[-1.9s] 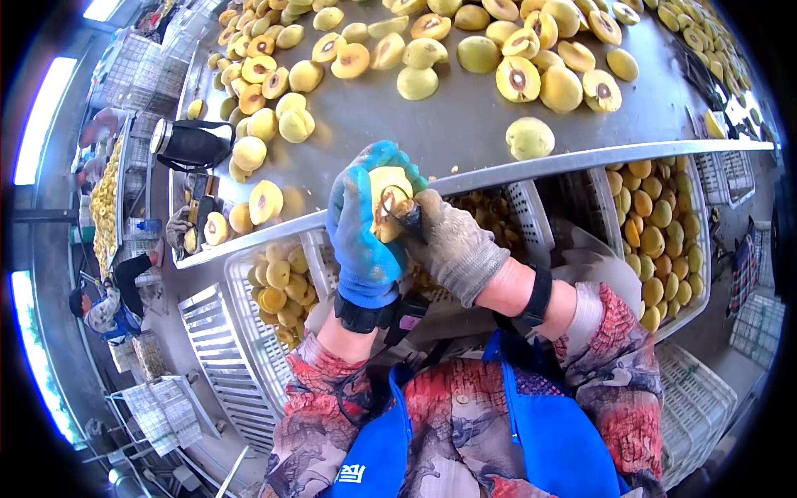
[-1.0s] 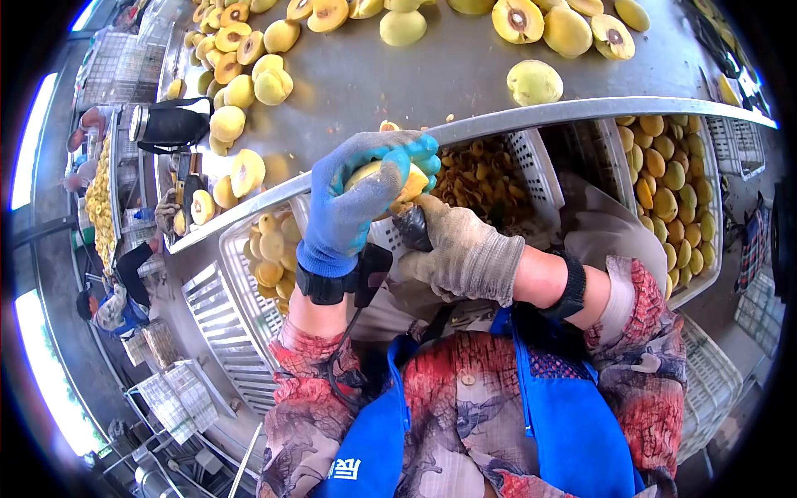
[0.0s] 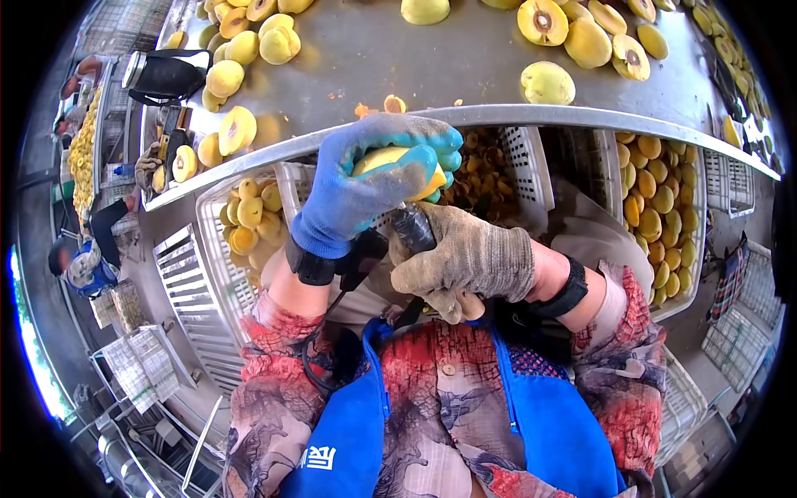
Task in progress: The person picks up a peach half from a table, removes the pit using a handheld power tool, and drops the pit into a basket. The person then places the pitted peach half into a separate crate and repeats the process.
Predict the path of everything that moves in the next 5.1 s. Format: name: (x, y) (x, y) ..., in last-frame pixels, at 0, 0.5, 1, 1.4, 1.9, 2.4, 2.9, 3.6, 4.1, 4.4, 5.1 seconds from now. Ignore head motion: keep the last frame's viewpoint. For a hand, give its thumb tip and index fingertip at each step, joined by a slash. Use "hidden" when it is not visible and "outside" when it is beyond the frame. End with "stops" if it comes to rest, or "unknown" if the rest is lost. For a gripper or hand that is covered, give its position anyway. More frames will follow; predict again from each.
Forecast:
black-handled pitting tool: (412, 229) (420, 220) (422, 199) (422, 186) (422, 180) (422, 171) (378, 227) (431, 188) (447, 193) (477, 133) (420, 138)
yellow peach half: (398, 172) (418, 159) (424, 137) (418, 132) (374, 122) (374, 152) (407, 140) hidden hidden hidden hidden
pale yellow peach half: (425, 9) (425, 9) (425, 9) (425, 9) (425, 9) (425, 9) (425, 9) (425, 9) (438, 5) (378, 23) (389, 120)
left hand: (423, 153)/(437, 132) (431, 128)/(448, 119) (383, 82)/(435, 79) (371, 86)/(425, 79) (316, 82)/(385, 75) (323, 105)/(379, 93) (359, 109)/(419, 105) (262, 102)/(247, 67) (453, 18)/outside outside (331, 70)/(395, 55)
right hand: (400, 282)/(414, 274) (404, 280)/(422, 273) (403, 234)/(412, 188) (440, 205)/(440, 179) (452, 184)/(454, 177) (403, 194)/(403, 134) (398, 200)/(397, 185) (447, 198)/(447, 175) (462, 201)/(463, 177) (440, 173)/(468, 114) (412, 154)/(430, 129)

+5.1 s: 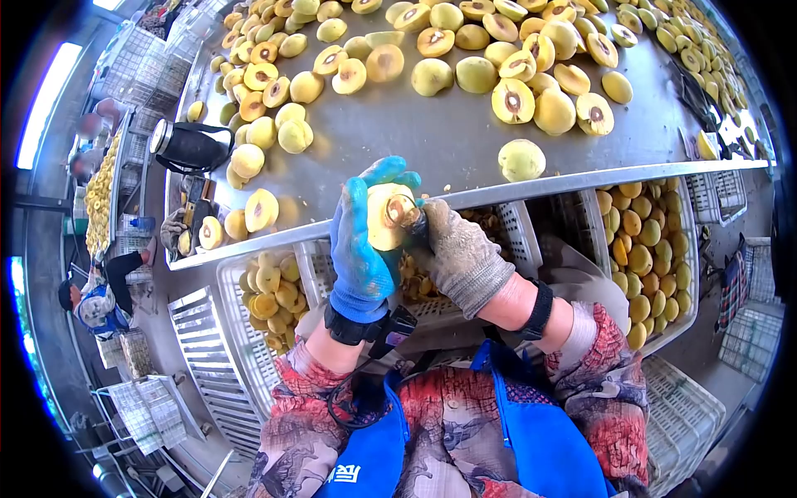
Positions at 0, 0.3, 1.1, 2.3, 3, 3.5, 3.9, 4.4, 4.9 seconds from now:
black-handled pitting tool: (415, 225) (412, 241) (407, 255) (415, 277) (419, 293) (424, 297) (421, 301) (429, 319) (432, 308)
pale yellow peach half: (390, 215) (393, 231) (396, 237) (403, 242) (407, 253) (405, 252) (413, 250) (416, 272) (418, 267)
left hand: (345, 184)/(391, 164) (351, 206)/(392, 180) (364, 213)/(397, 190) (420, 223)/(431, 218) (435, 252)/(443, 242) (433, 252)/(439, 235) (432, 254)/(430, 235) (443, 289)/(452, 268) (416, 254)/(452, 234)
right hand: (409, 239)/(422, 218) (411, 250)/(419, 229) (399, 274)/(411, 237) (401, 310)/(410, 272) (404, 325)/(415, 316) (409, 332)/(417, 320) (408, 333)/(409, 317) (421, 355)/(431, 352) (423, 350)/(432, 341)

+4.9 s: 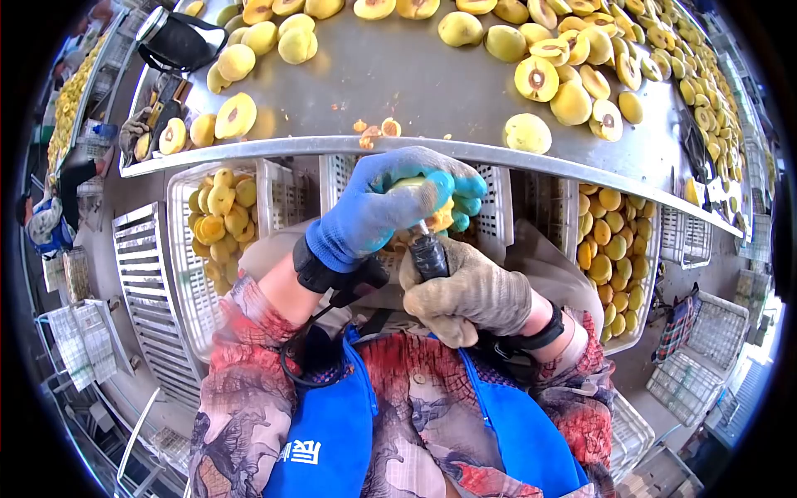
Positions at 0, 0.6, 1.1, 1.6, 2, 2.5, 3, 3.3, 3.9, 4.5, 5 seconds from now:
black-handled pitting tool: (427, 254) (438, 236) (430, 223) (434, 240) (437, 253) (440, 267) (456, 175) (432, 164) (407, 189) (416, 217) (412, 234)
pale yellow peach half: (425, 203) (454, 183) (445, 177) hidden hidden hidden hidden hidden hidden hidden hidden
large greenish peach half: (527, 134) (527, 134) (527, 134) (527, 134) (533, 138) (505, 119) (411, 130) (410, 140) (403, 158) (415, 174) (417, 180)
yellow peach half with red centre: (537, 78) (537, 78) (537, 78) (537, 78) (537, 78) (527, 69) (500, 89) stops
left hand: (441, 181)/(469, 177) (444, 125)/(478, 138) (435, 128)/(459, 132) (226, 158)/(217, 136) (527, 144)/(564, 138) (513, 128)/(541, 104) (394, 68)/(454, 83) (396, 89)/(442, 88) (400, 113)/(438, 108) (440, 149)/(458, 142) (455, 171)/(466, 155)
right hand: (410, 301)/(417, 292) (409, 273)/(417, 255) (425, 248)/(441, 204) (454, 235)/(451, 225) (434, 259)/(434, 253) (457, 272)/(454, 264) (428, 200)/(459, 165) (424, 185)/(443, 163) (387, 218)/(409, 181) (397, 245)/(400, 212) (394, 270)/(397, 241)

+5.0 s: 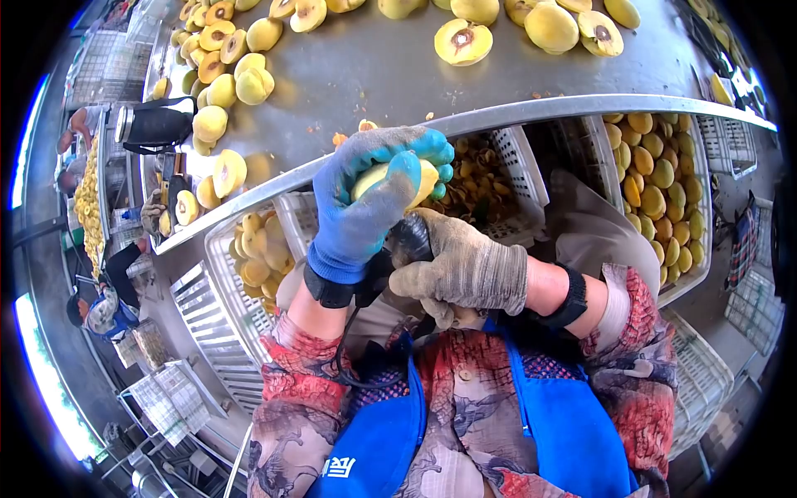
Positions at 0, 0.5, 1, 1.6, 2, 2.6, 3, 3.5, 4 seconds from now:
black-handled pitting tool: (410, 240) (428, 275) (422, 275) (435, 236) (403, 249) (378, 260) (377, 264) (374, 254) (371, 258)
large greenish peach half: (396, 182) (406, 212) (400, 187) (203, 280) (260, 236) hidden hidden hidden hidden
left hand: (411, 168)/(424, 141) (447, 226)/(454, 201) (311, 135)/(424, 128) (177, 277)/(180, 266) (252, 236)/(243, 232) (279, 227)/(259, 210) (265, 231)/(249, 215) (245, 246)/(232, 237) (279, 244)/(261, 229)
right hand: (395, 285)/(398, 250) (415, 328)/(425, 317) (410, 330)/(405, 310) (449, 246)/(441, 223) (407, 266)/(395, 240) (381, 274)/(371, 250) (378, 279)/(370, 258) (373, 274)/(369, 247) (374, 275)/(366, 251)

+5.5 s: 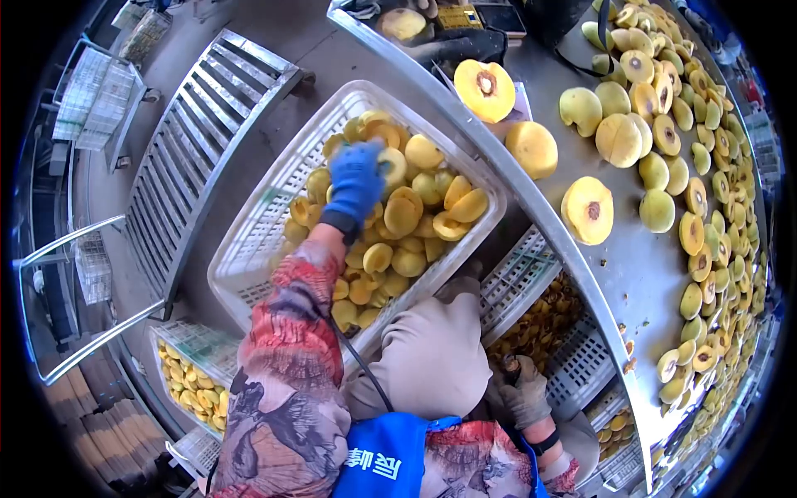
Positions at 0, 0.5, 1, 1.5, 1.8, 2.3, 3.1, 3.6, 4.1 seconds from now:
black-handled pitting tool: (511, 370) (507, 371) (509, 369) (517, 395) (588, 432) (656, 454) (658, 435) (646, 415) (637, 409)
yellow peach half with red centre: (669, 365) (669, 365) (669, 365) (669, 365) (669, 365) (663, 380) (651, 427) (665, 410) (661, 429)
left hand: (382, 165)/(380, 142) (347, 158)/(341, 131) (369, 186)/(364, 153) (396, 179)/(389, 144) (626, 340)/(677, 304) (663, 385)/(675, 367) (677, 410)/(671, 410) (696, 391)/(690, 385) (682, 420)/(683, 405)
right hand: (497, 377)/(512, 359) (493, 376)/(509, 359) (494, 377)/(508, 360) (503, 403)/(517, 386) (571, 442)/(598, 417) (655, 449)/(665, 443) (653, 435)/(668, 430) (635, 422)/(648, 409) (630, 417)/(636, 408)

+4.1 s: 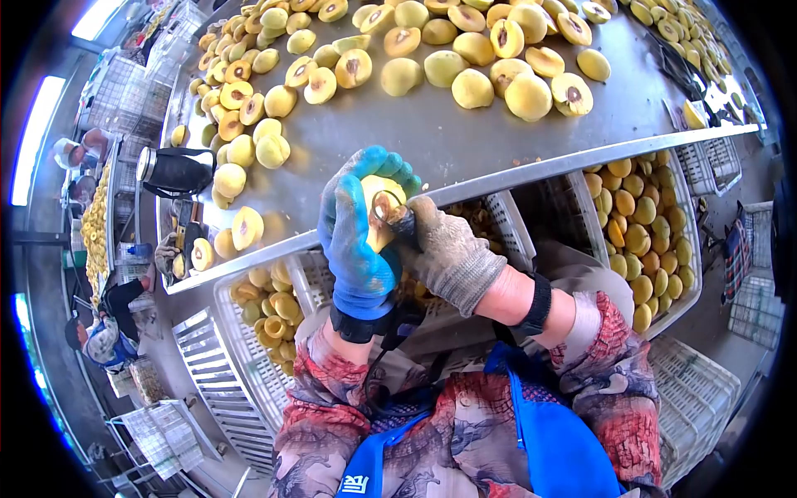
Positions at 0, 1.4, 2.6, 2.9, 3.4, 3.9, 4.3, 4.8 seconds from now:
black-handled pitting tool: (398, 219) (435, 266) (455, 281) (478, 291) (448, 289) (449, 250) (452, 214) (452, 233)
yellow peach half with red centre: (381, 209) (440, 224) (437, 230) hidden hidden hidden hidden hidden
orange-yellow peach half: (320, 85) (320, 85) (320, 85) (320, 85) (320, 85) (340, 117) (408, 175) (451, 205)
left hand: (340, 185)/(376, 156) (433, 203)/(452, 193) (392, 185)/(448, 176) (242, 271)/(245, 261) (303, 90)/(284, 71) (344, 116)/(332, 96) (409, 161)/(406, 141) (424, 169)/(449, 150)
right hand: (394, 237)/(409, 216) (420, 294)/(430, 251) (444, 296)/(450, 261) (497, 281)/(491, 275) (466, 282)/(463, 277) (440, 267)/(441, 238) (430, 240)/(449, 199) (451, 246)/(461, 228)

